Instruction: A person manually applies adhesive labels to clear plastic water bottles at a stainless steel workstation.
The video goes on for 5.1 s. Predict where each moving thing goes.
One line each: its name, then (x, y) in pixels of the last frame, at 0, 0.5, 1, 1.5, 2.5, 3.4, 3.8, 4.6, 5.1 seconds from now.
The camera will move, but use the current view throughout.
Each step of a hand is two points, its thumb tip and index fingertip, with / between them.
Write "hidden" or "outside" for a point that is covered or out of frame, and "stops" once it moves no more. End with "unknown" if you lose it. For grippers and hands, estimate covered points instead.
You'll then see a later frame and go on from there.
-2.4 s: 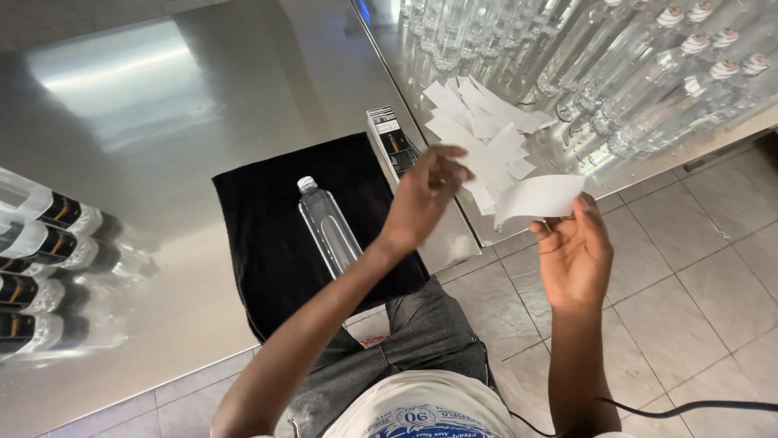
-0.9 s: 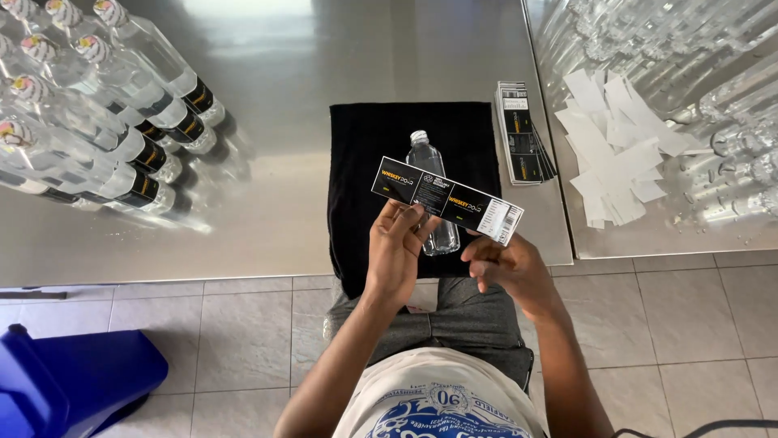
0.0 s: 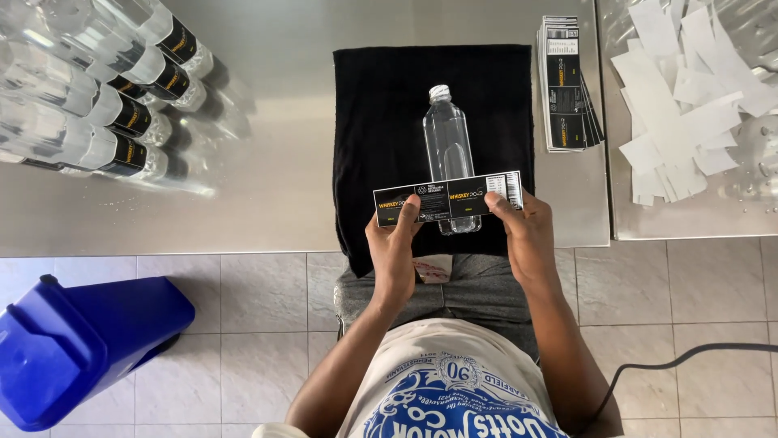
clear plastic bottle with white cap: (450, 158) (450, 158) (450, 158) (450, 158) (449, 156) (401, 211) (412, 238) (510, 194) (546, 245)
black adhesive label: (447, 198) (446, 199) (446, 199) (447, 199) (452, 194) (446, 246) (463, 251) (399, 226) (459, 185)
left hand: (418, 196)/(418, 207) (415, 198)/(415, 208) (416, 199)/(415, 209) (420, 196)/(418, 203) (413, 201)/(421, 197) (385, 187)/(351, 166) (436, 239)/(390, 196) (537, 244)/(493, 144) (481, 247)/(452, 228)
right hand: (489, 196)/(488, 203) (485, 195)/(484, 194) (486, 196)/(485, 195) (482, 194)/(483, 192) (468, 208)/(504, 174) (444, 270)/(470, 229) (462, 279)/(473, 195) (483, 223)/(509, 182) (503, 261)/(558, 215)

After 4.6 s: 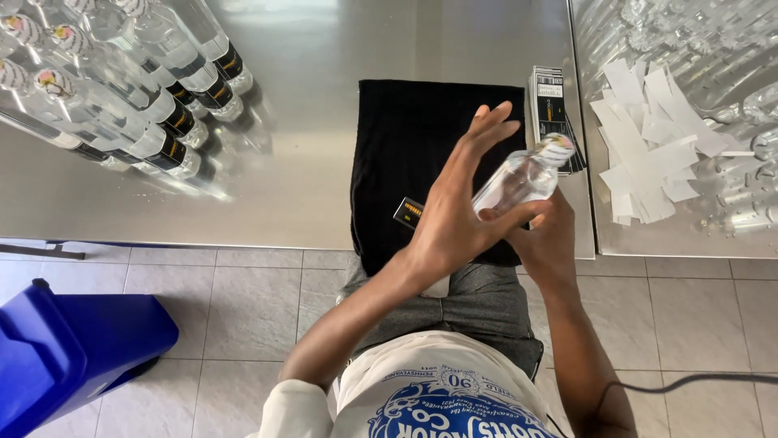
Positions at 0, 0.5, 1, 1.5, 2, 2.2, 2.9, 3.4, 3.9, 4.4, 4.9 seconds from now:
clear plastic bottle with white cap: (511, 195) (543, 230) (474, 287) (455, 305) (450, 310) (448, 310) (442, 304) (283, 168) (200, 102) (172, 96) (180, 100)
black adhesive label: (416, 215) (471, 178) (450, 211) (448, 238) (439, 250) (432, 250) (417, 248) (295, 189) (224, 133) (201, 130) (211, 127)
left hand: (537, 215)/(505, 129) (485, 239)/(463, 216) (448, 246)/(440, 224) (443, 263)/(445, 243) (474, 269)/(451, 264) (472, 267)/(446, 249) (435, 255)/(414, 211) (324, 183)/(270, 166) (249, 126)/(170, 110) (216, 132)/(169, 131) (252, 146)/(236, 162)
right hand: (490, 213)/(511, 182) (508, 235)/(553, 203) (435, 302)/(497, 271) (456, 320)/(468, 286) (443, 323)/(446, 341) (434, 318)/(444, 337) (435, 330)/(441, 307) (397, 265)/(404, 192) (471, 255)/(480, 204) (479, 255)/(486, 210) (605, 216)/(618, 196)

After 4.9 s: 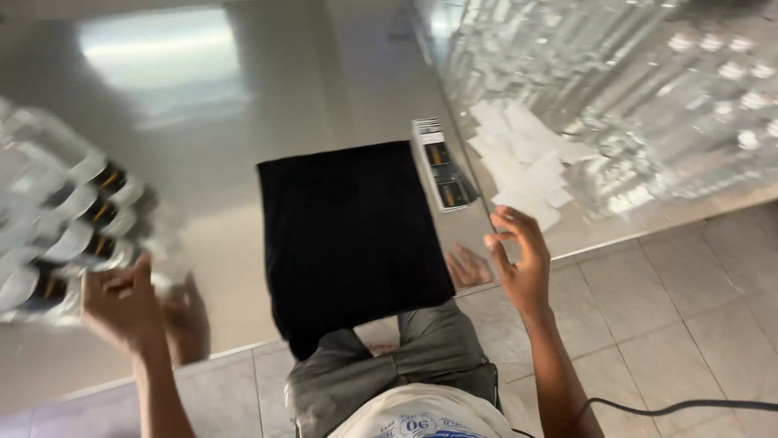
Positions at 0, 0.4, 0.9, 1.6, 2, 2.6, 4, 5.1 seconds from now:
clear plastic bottle with white cap: hidden hidden hidden (439, 190) (307, 248) (377, 205) (314, 240) (314, 240)
black adhesive label: hidden hidden hidden hidden hidden (441, 166) (382, 246) (396, 290)
wide white backing paper: hidden hidden hidden hidden hidden hidden (377, 250) (385, 298)
left hand: (147, 258)/(130, 282) (252, 318)/(279, 320) (278, 323)/(303, 328) (312, 318)/(330, 310) (292, 267)/(281, 266) (438, 253)/(415, 224) (319, 267)/(301, 242) (370, 282)/(375, 271)
right hand: (493, 236)/(496, 217) (681, 141)/(716, 132) (624, 58)/(665, 61) (440, 154)/(452, 150) (284, 221)/(311, 214) (469, 195)/(468, 189) (450, 244)/(444, 229) (385, 281)/(385, 265)

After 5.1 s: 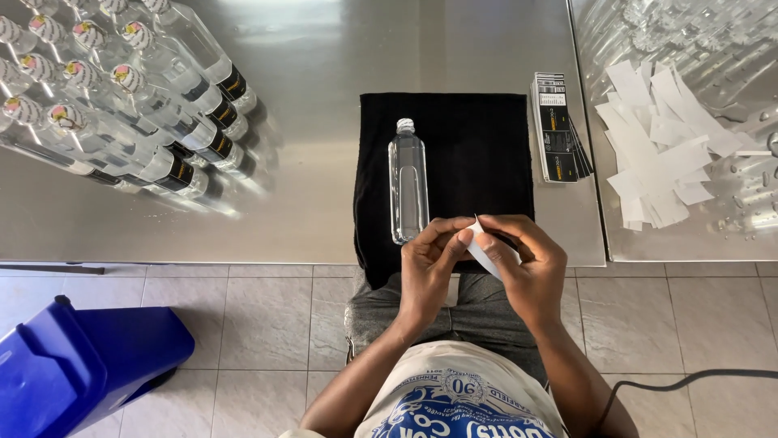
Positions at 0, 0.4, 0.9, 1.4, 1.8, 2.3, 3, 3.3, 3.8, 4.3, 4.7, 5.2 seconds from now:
black adhesive label: (491, 247) (450, 225) (481, 250) (506, 244) (548, 267) outside (615, 215) (491, 245) (424, 221) (401, 209) stops
narrow white backing paper strip: hidden (497, 240) (474, 304) hidden hidden hidden hidden hidden hidden hidden hidden hidden
wide white backing paper: (486, 251) (449, 226) (483, 251) (510, 243) (553, 270) (610, 135) (707, 136) hidden hidden hidden hidden hidden
left hand: (467, 232)/(472, 223) (421, 215)/(427, 203) (488, 242)/(478, 203) (511, 293)/(499, 247) (543, 264)/(557, 250) (560, 89)/(570, 97) (520, 214)/(570, 187) (475, 232)/(471, 205) (393, 215)/(393, 212) (370, 205)/(373, 211) stops
right hand: (482, 235)/(486, 220) (514, 247)/(508, 248) (508, 247)/(512, 225) (542, 257)/(557, 243) (548, 275)/(574, 266) outside (657, 266)/(645, 251) (535, 305)/(510, 309) (488, 270)/(488, 229) (441, 208)/(440, 208) (442, 204)/(442, 206) (436, 202)/(437, 203)

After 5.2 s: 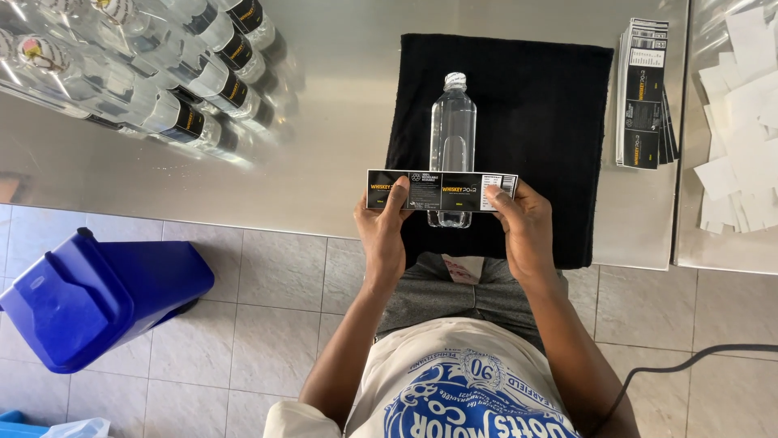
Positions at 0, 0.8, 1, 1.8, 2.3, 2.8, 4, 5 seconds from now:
clear plastic bottle with white cap: (452, 150) (452, 150) (452, 150) (467, 149) (462, 168) (440, 212) (572, 201) (506, 339)
black adhesive label: (441, 191) (441, 191) (440, 192) (462, 186) (488, 238) (494, 244) (466, 221) (510, 263)
left hand: (405, 181)/(404, 187) (409, 177)/(406, 181) (408, 178)/(406, 183) (431, 184)/(424, 178) (371, 228)/(370, 186) (447, 209)/(401, 183) (609, 287)/(566, 189) (542, 288)/(517, 266)
right hand: (486, 188)/(485, 187) (483, 190)/(485, 192) (479, 187)/(481, 196) (480, 204)/(524, 169) (514, 277)/(551, 184) (488, 277)/(527, 236) (535, 242)/(601, 182) (473, 345)/(526, 363)

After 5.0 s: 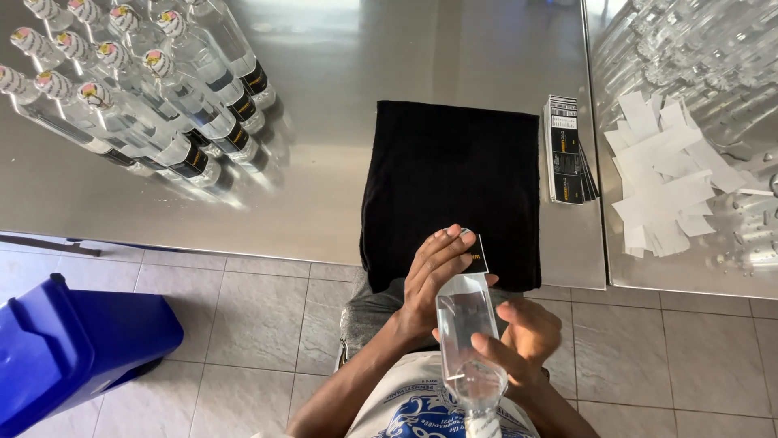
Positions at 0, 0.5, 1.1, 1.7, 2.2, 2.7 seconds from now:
clear plastic bottle with white cap: (468, 332) (461, 345) (448, 342) (454, 311) (228, 174) (197, 147)
black adhesive label: (464, 257) (461, 272) (438, 276) (423, 289) (251, 200) (221, 176)
left hand: (493, 281)/(470, 257) (469, 294)/(473, 280) (471, 294)/(447, 251) (439, 294)/(429, 262) (265, 180)/(206, 189) (245, 172)/(187, 171)
right hand: (439, 335)/(479, 335) (449, 351)/(458, 363) (436, 350)/(441, 359) (436, 334)/(451, 269) (466, 293)/(477, 236) (489, 282)/(505, 234)

